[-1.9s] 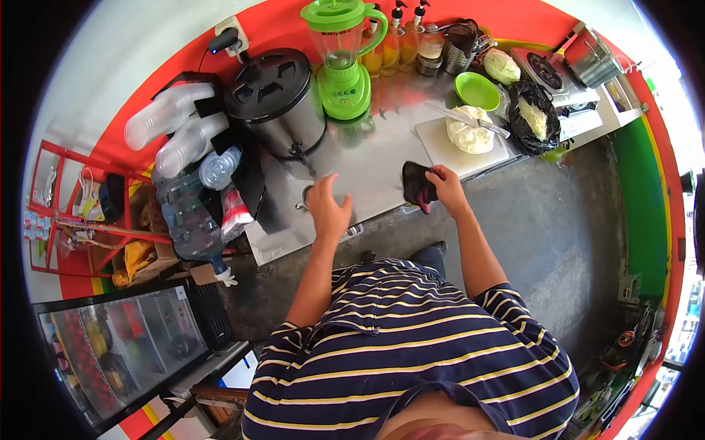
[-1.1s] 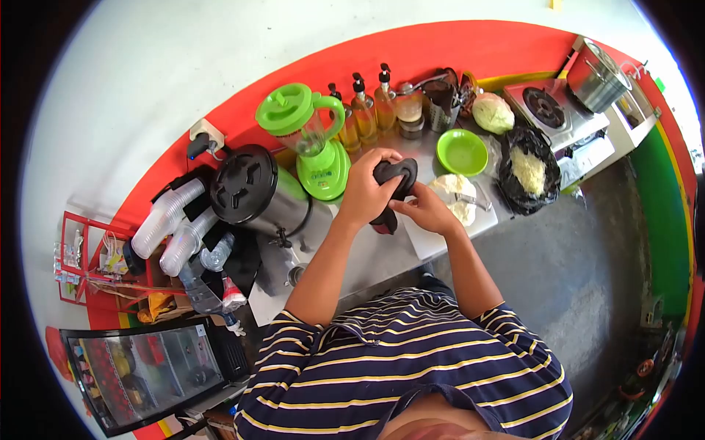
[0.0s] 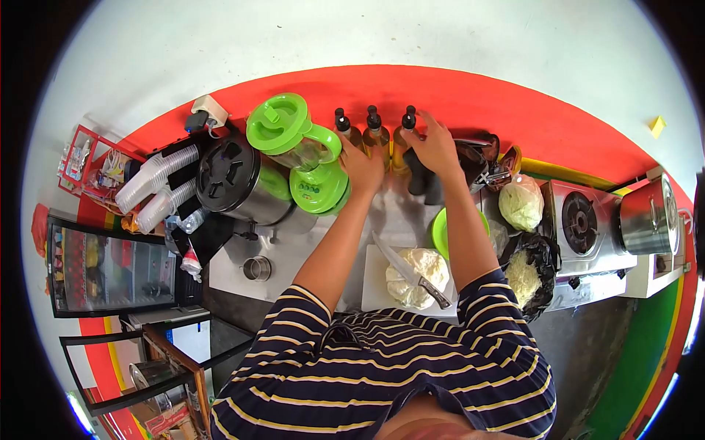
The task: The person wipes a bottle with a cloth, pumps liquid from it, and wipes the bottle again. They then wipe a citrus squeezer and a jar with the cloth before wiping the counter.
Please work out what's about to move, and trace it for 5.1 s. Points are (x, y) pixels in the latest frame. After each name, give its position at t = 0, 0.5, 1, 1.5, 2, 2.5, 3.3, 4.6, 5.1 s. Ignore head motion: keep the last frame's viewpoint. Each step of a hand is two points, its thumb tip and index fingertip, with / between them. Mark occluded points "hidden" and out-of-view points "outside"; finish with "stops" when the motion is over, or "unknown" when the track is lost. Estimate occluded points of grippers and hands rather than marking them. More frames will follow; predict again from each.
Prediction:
black and maroon cloth: (421, 176) (414, 183) (435, 215) (438, 232) (438, 250) (434, 255) (409, 249) (337, 245) (325, 255)
pump bottle of amber liquid: (347, 134) (347, 134) (347, 134) (347, 134) (347, 134) (352, 151) (355, 182) (309, 236) (309, 236)
pump bottle of amber liquid: (376, 136) (376, 135) (381, 146) (394, 201) (385, 201) stops
pump bottle of amber liquid: (405, 139) (407, 149) (415, 188) (425, 198) stops
left hand: (380, 146)/(334, 128) (390, 150)/(358, 130) (388, 140)/(378, 133) (400, 187)/(390, 179) (359, 162)/(359, 143) (341, 125)/(342, 113) (348, 156)/(348, 153) (308, 207)/(304, 205) (322, 258)/(315, 248)
right hand: (404, 133)/(420, 112) (400, 138)/(416, 135) (419, 174)/(434, 171) (426, 186)/(439, 181) (431, 204)/(447, 188) (425, 220)/(428, 207) (397, 211)/(401, 200) (365, 242)/(350, 200) (324, 249)/(325, 237)

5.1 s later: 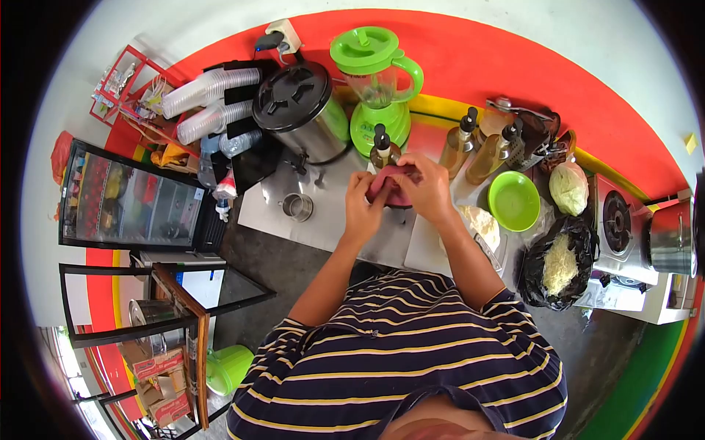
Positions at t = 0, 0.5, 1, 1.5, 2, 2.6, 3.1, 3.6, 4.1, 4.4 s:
black and maroon cloth: (392, 185) (375, 161) (380, 182) (355, 204) (391, 202) (386, 192) (385, 183) (377, 185) (374, 182) (371, 174)
pump bottle of amber liquid: (383, 154) (383, 154) (383, 154) (383, 154) (383, 154) (383, 147) (385, 155) (382, 147) (381, 155) (366, 170)
left hand: (385, 190)/(380, 179) (346, 147)/(343, 143) (358, 176)/(354, 168) (357, 190)/(350, 170) (397, 205)/(401, 182) (378, 152)/(377, 134) (379, 149)/(372, 138) (381, 150)/(372, 139) (380, 157)/(381, 138) (367, 179)/(367, 157)
right hand: (394, 176)/(400, 163) (395, 156)/(409, 148) (405, 173)/(408, 157) (355, 219)/(356, 185) (378, 220)/(376, 200) (374, 180)/(405, 129) (370, 158)/(380, 142) (372, 147)/(373, 139) (368, 169)/(384, 146) (358, 172)/(363, 161)

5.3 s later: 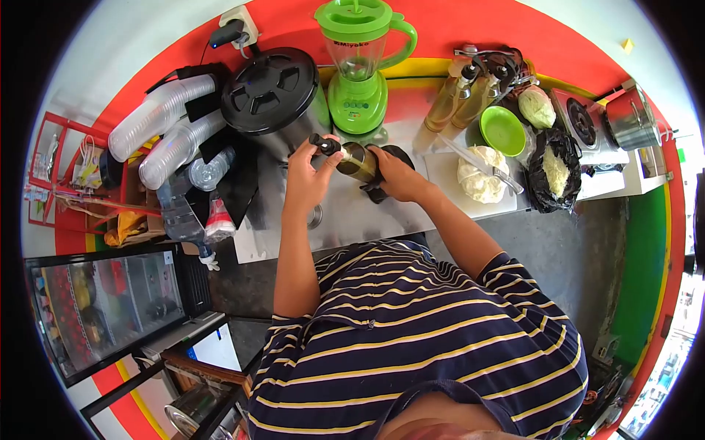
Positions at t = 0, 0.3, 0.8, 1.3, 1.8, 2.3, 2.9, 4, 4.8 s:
black and maroon cloth: (388, 170) (361, 165) (371, 172) (381, 173) (381, 173) (379, 178) (389, 172) (376, 170) (374, 168)
pump bottle of amber liquid: (352, 159) (339, 162) (344, 157) (359, 151) (359, 151) (373, 146) (385, 134) (340, 155) (340, 153)
left hand: (342, 152)/(335, 142) (341, 158)/(334, 148) (340, 152)/(331, 144) (366, 151)/(357, 140) (362, 152)/(354, 143) (372, 139)/(356, 135) (396, 131)/(376, 127) (316, 139)/(319, 141) (318, 138)/(320, 141)
right hand: (373, 189)/(371, 147) (350, 187)/(347, 142) (364, 169)/(363, 149) (377, 154)/(367, 144) (379, 154)/(367, 146) (380, 164)/(380, 140) (394, 147)/(390, 136) (350, 170)/(353, 138) (349, 168)/(351, 137)

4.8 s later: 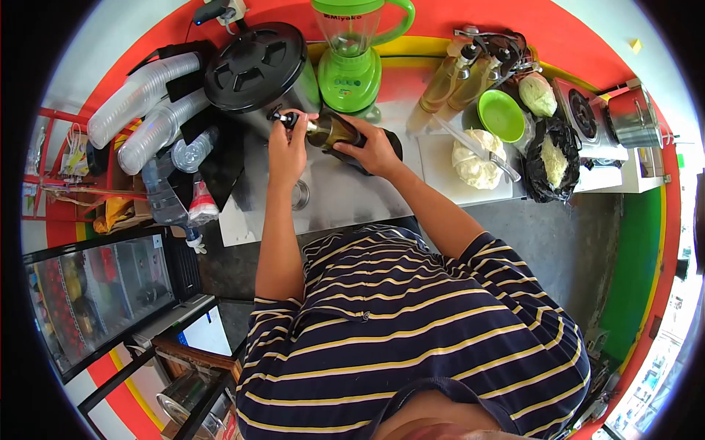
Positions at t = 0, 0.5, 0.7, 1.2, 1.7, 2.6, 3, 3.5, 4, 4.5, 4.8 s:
black and maroon cloth: (363, 147) (364, 156) (369, 159) (361, 157) (386, 143) (381, 167) (394, 149) (372, 164) (373, 168) stops
pump bottle of amber liquid: (327, 131) (332, 136) (328, 137) (325, 139) (329, 137) (356, 154) (344, 148) (343, 146) (342, 145) (345, 147) (351, 146)
left hand: (304, 116)/(306, 119) (300, 118)/(304, 119) (296, 121)/(299, 121) (293, 124)/(298, 124) (322, 124)/(321, 123) (347, 141)/(335, 139) (341, 133)/(325, 140) (338, 134)/(323, 138) (337, 133)/(321, 138) (338, 135)/(324, 137) (348, 133)/(333, 136)
right hand: (337, 148)/(339, 115) (353, 151)/(351, 128) (358, 150)/(355, 130) (349, 150)/(347, 124) (328, 166)/(333, 117) (362, 186)/(365, 151) (339, 173)/(341, 125) (351, 161)/(349, 132) (353, 162)/(349, 134) (357, 164)/(356, 139) (358, 167)/(360, 139)

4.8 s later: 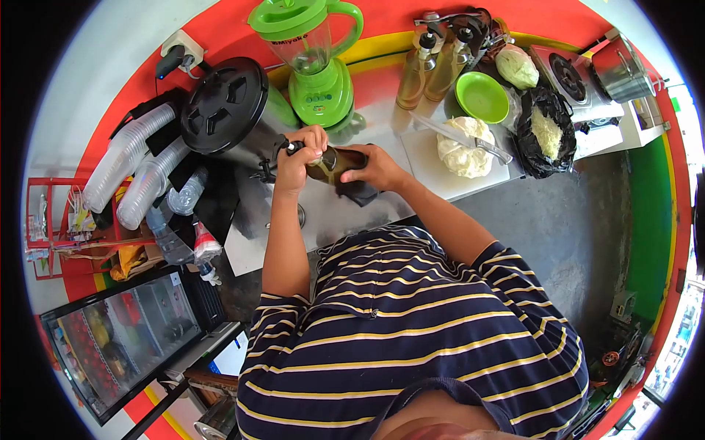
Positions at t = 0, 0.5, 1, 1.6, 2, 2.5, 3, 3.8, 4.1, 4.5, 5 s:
black and maroon cloth: (359, 185) (354, 179) (346, 179) (356, 186) (368, 166) (369, 163) (359, 166) (358, 170) (354, 189) (352, 189) (346, 188)
pump bottle of amber liquid: (328, 164) (324, 161) (316, 163) (325, 168) (335, 163) (319, 165) (318, 177) (313, 183) (307, 179) stops
left hand: (318, 154)/(305, 159) (322, 151)/(309, 156) (315, 153)/(303, 158) (314, 156)/(301, 162) (341, 155)/(327, 157) (319, 153)/(307, 160) (280, 148)/(279, 157) (277, 170)/(273, 184) (277, 163)/(274, 178) (284, 160)/(282, 175) (295, 157)/(292, 172)
right hand: (341, 182)/(339, 153) (334, 171)/(332, 145) (325, 172)/(322, 142) (341, 180)/(336, 156) (325, 195)/(331, 146) (313, 197)/(316, 145) (348, 199)/(351, 163) (344, 203)/(343, 164) (328, 197)/(319, 164) (343, 182)/(331, 164) (336, 179)/(327, 160)

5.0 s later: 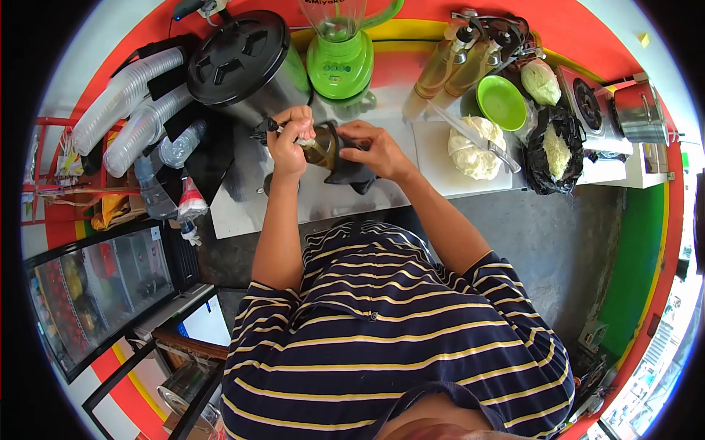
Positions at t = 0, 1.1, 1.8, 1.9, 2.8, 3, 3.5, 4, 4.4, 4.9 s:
black and maroon cloth: (350, 165) (359, 138) (398, 156) (402, 149) (395, 67) (395, 63) (395, 82) (415, 58) stops
pump bottle of amber liquid: (317, 145) (283, 157) (342, 119) (344, 121) (334, 100) (334, 100) (335, 104) (334, 88) (337, 77) (343, 72)
left hand: (305, 122)/(299, 138) (237, 144)/(234, 167) (329, 85)/(318, 104) (332, 84)/(321, 103) (340, 88)/(323, 100) (341, 91)/(326, 102) (339, 88)/(324, 100) (330, 77)/(313, 88) (340, 75)/(322, 80) (342, 76)/(327, 80)
right hand: (342, 154)/(336, 132) (329, 165)/(331, 143) (404, 146)/(409, 135) (381, 153)/(388, 142) (374, 68)/(378, 53) (374, 66)/(376, 54) (373, 76)/(382, 70) (401, 43)/(423, 47) (385, 52)/(406, 54) (383, 57)/(399, 50)

